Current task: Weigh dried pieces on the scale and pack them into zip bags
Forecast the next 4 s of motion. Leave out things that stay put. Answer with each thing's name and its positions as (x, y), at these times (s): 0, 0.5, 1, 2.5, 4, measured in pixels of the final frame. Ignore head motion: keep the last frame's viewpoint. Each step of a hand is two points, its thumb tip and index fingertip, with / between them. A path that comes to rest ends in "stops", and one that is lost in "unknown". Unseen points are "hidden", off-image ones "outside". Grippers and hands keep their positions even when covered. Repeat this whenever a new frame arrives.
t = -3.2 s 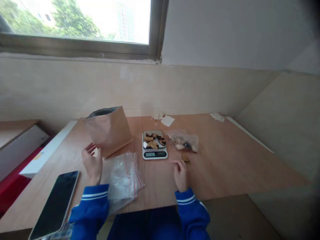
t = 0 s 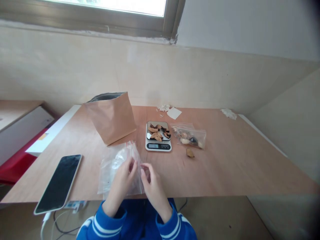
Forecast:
clear zip bag with red strip: (125, 167) (140, 146) (145, 144) (148, 144) (147, 150)
pile of tan and dark dried pieces: (158, 133) (158, 133) (158, 133) (157, 135) (155, 142)
left hand: (137, 162)/(134, 171) (133, 139)/(131, 150) (139, 133)/(138, 143) (142, 134)/(142, 142) (142, 136)/(142, 144)
right hand: (142, 169)/(140, 167) (163, 147)/(157, 144) (166, 133)/(163, 128) (149, 134)/(150, 124) (145, 132)/(147, 135)

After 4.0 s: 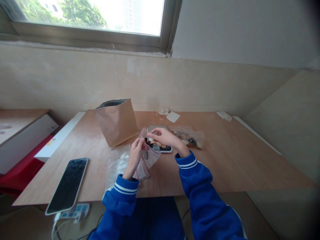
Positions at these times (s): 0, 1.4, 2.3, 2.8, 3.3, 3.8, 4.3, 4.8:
clear zip bag with red strip: (150, 151) (155, 151) (156, 152) stops
pile of tan and dark dried pieces: (157, 143) (155, 153) (155, 154) stops
left hand: (145, 138)/(145, 146) (142, 142)/(142, 141) (141, 143)/(142, 145) (141, 143)/(142, 145) (142, 143)/(142, 145) (142, 143)/(142, 146) (145, 145)/(145, 146) (145, 145)/(144, 148)
right hand: (147, 134)/(149, 137) (167, 143)/(159, 144) (172, 145)/(167, 146) (169, 146)/(168, 146) (170, 146)/(168, 147) (170, 146)/(169, 147) (167, 146)/(166, 146) (167, 146)/(167, 146)

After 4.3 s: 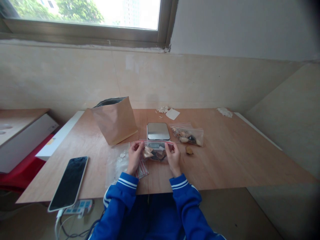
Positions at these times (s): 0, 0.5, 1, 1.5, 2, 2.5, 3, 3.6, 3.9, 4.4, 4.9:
right hand: (166, 144)/(166, 144) (166, 144)/(166, 144) (163, 144)/(163, 144) (163, 144)/(164, 144) (163, 144)/(163, 144) (161, 145)/(161, 145) (164, 143)/(165, 138) (152, 143)/(149, 146) (152, 143)/(149, 146) (155, 145)/(155, 147) (162, 146)/(159, 150)

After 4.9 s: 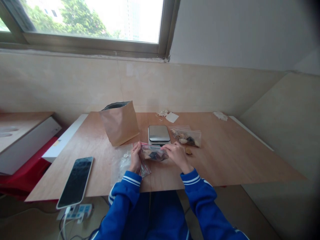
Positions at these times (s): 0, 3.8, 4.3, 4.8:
clear zip bag with red strip: (154, 153) (192, 158) stops
pile of tan and dark dried pieces: (154, 155) (192, 157) stops

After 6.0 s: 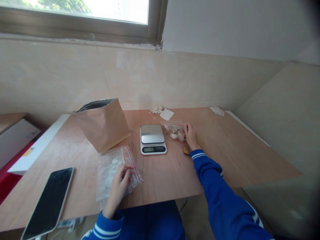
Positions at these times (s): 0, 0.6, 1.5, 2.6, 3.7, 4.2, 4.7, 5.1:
brown paper pouch: (103, 125) (103, 125) (103, 125) (109, 130) (116, 141) stops
clear zip bag with red strip: (177, 132) (183, 137) stops
pile of tan and dark dried pieces: (177, 135) (183, 139) stops
single brown dried piece: (186, 151) (184, 149) (155, 133) stops
left hand: (131, 168)/(133, 168) (130, 169)/(133, 169) (128, 179)/(137, 165) (92, 119)/(90, 118) (108, 152)/(110, 149) (110, 151)/(111, 149) (112, 151)/(112, 147) (114, 150)/(113, 144)
right hand: (186, 124)/(183, 126) (183, 151)/(181, 149) (175, 142)/(167, 140) (157, 147)/(152, 146) (108, 140)/(103, 141) (113, 143)/(109, 141) (113, 146)/(108, 142) (122, 153)/(111, 150)

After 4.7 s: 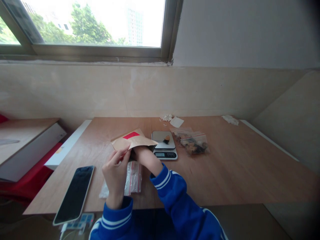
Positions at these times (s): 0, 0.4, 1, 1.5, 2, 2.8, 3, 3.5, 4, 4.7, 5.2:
handful of pale and dark dried pieces: hidden hidden (167, 148) (167, 145) (168, 142) (160, 140) stops
handful of dark dried pieces: hidden hidden hidden hidden hidden hidden hidden hidden hidden (148, 152) (171, 144)
left hand: (130, 151)/(130, 148) (131, 150)/(130, 145) (127, 142)/(126, 138) (127, 141)/(126, 137) (126, 142)/(125, 138) (125, 142)/(124, 138) (125, 144)/(124, 140) (125, 151)/(123, 145) (125, 151)/(123, 145) (125, 148)/(124, 144) (124, 148)/(123, 143)
right hand: (128, 149)/(124, 145) (136, 155)/(127, 151) (164, 142)/(161, 144) (165, 139)/(169, 141) (166, 142)/(167, 140) (159, 139)/(152, 138) (136, 152)/(126, 147) (116, 147)/(118, 143) (135, 152)/(129, 150) (151, 154)/(150, 151) (172, 144)/(172, 146)

